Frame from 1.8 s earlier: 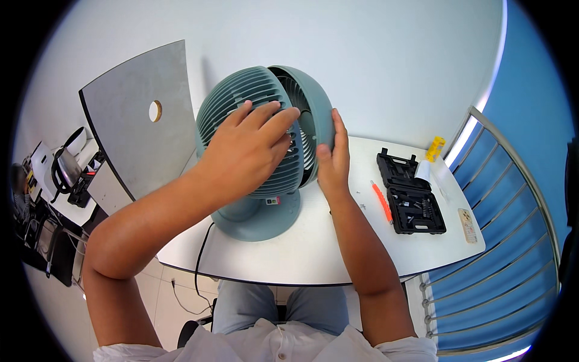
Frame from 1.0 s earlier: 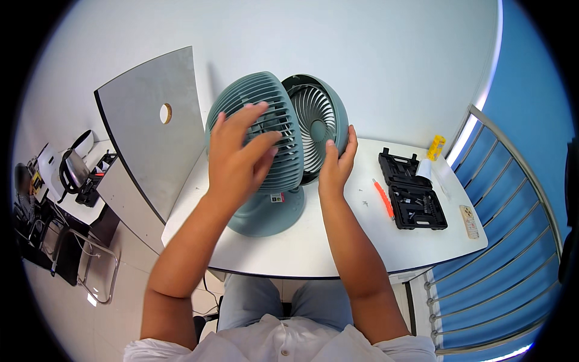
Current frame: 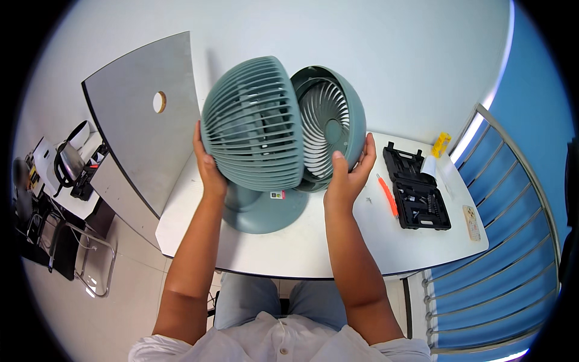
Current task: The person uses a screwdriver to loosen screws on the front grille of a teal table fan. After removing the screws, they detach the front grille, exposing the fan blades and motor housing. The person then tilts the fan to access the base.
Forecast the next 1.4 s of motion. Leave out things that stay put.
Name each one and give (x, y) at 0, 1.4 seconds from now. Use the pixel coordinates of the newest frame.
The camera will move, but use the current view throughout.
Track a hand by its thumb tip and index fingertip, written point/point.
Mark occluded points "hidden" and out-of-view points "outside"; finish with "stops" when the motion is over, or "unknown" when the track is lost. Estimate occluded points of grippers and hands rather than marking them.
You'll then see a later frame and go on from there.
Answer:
teal front grille: (330, 129) (361, 141)
left hand: (203, 153)/(199, 122) (217, 160)/(220, 146)
right hand: (336, 153)/(366, 135) (390, 147)/(385, 151)

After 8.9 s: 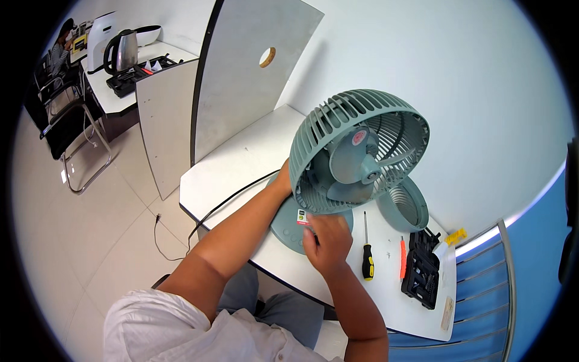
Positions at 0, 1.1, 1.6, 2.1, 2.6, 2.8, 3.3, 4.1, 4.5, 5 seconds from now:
teal table fan: (346, 167) (366, 183) (373, 185) (377, 186) (374, 183) (366, 181) (360, 182) (361, 163) (353, 166) (361, 183)
left hand: (309, 162)/(311, 150) (322, 165)/(324, 154) (323, 168)/(329, 164) (326, 178)/(327, 162) (323, 196)/(318, 171) (305, 217)/(304, 180) (268, 211)/(297, 179) (299, 214)/(301, 181) (311, 247)/(322, 219) (325, 268)/(341, 258)
right hand: (303, 231)/(306, 216) (354, 237)/(359, 236) (375, 230)/(390, 231) (362, 241)/(382, 230) (327, 255)/(347, 235) (326, 262)/(344, 238) (323, 265)/(339, 240) (360, 245)/(368, 221) (387, 254)/(372, 227) (398, 250)/(371, 232)

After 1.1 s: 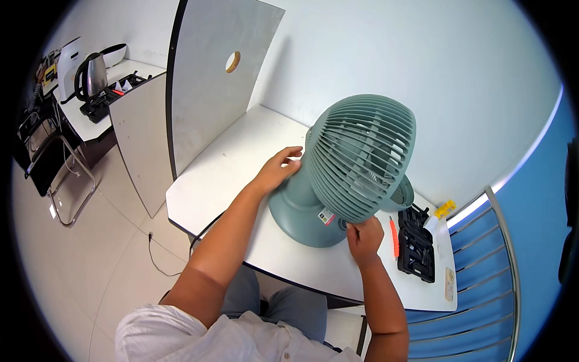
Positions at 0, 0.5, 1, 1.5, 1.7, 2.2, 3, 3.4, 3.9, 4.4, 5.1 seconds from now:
teal table fan: (346, 172) (354, 172) (357, 172) (355, 170) (347, 170) (340, 172) (339, 153) (330, 157) (341, 172) (339, 177) (338, 180)
left hand: (301, 160)/(301, 149) (302, 163)/(308, 158) (306, 172)/(306, 156) (307, 190)/(299, 166) (292, 213)/(285, 177) (256, 213)/(278, 177) (285, 211)/(282, 179) (302, 242)/(308, 213) (318, 260)/(332, 247) (319, 267)/(332, 253) (320, 267)/(332, 254)
right hand: (342, 225)/(347, 224) (362, 216)/(377, 214) (351, 228)/(369, 215) (319, 246)/(336, 224) (319, 253)/(333, 228) (317, 257)/(328, 230) (349, 233)/(353, 208) (376, 238)/(358, 213) (388, 232)/(359, 218) stops

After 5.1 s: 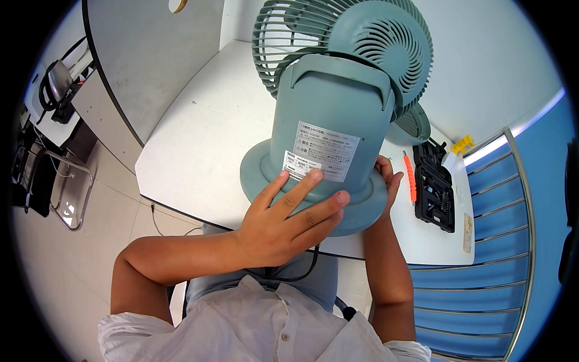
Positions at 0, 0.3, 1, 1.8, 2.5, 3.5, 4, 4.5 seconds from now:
teal table fan: (333, 109) (333, 104) (342, 96) (329, 74) (319, 120) (295, 84) (295, 83) (304, 83)
black and yellow screwdriver: (373, 194) (373, 194) (373, 194) (373, 194) (379, 177) (407, 153) (385, 151) (317, 164)
left hand: (317, 229)/(331, 213) (315, 231)/(332, 211) (375, 228)/(390, 201) (386, 141)/(388, 123) (294, 56)/(294, 52) (243, 45)/(252, 38) (240, 56)/(246, 42) (260, 65)/(262, 46)
right hand: (405, 173)/(368, 158) (405, 172)/(368, 158) (408, 168)/(381, 153) (387, 162)/(392, 154) (359, 183)/(369, 168) (381, 170)/(391, 154) (382, 172)/(383, 156) (338, 198)/(335, 170)

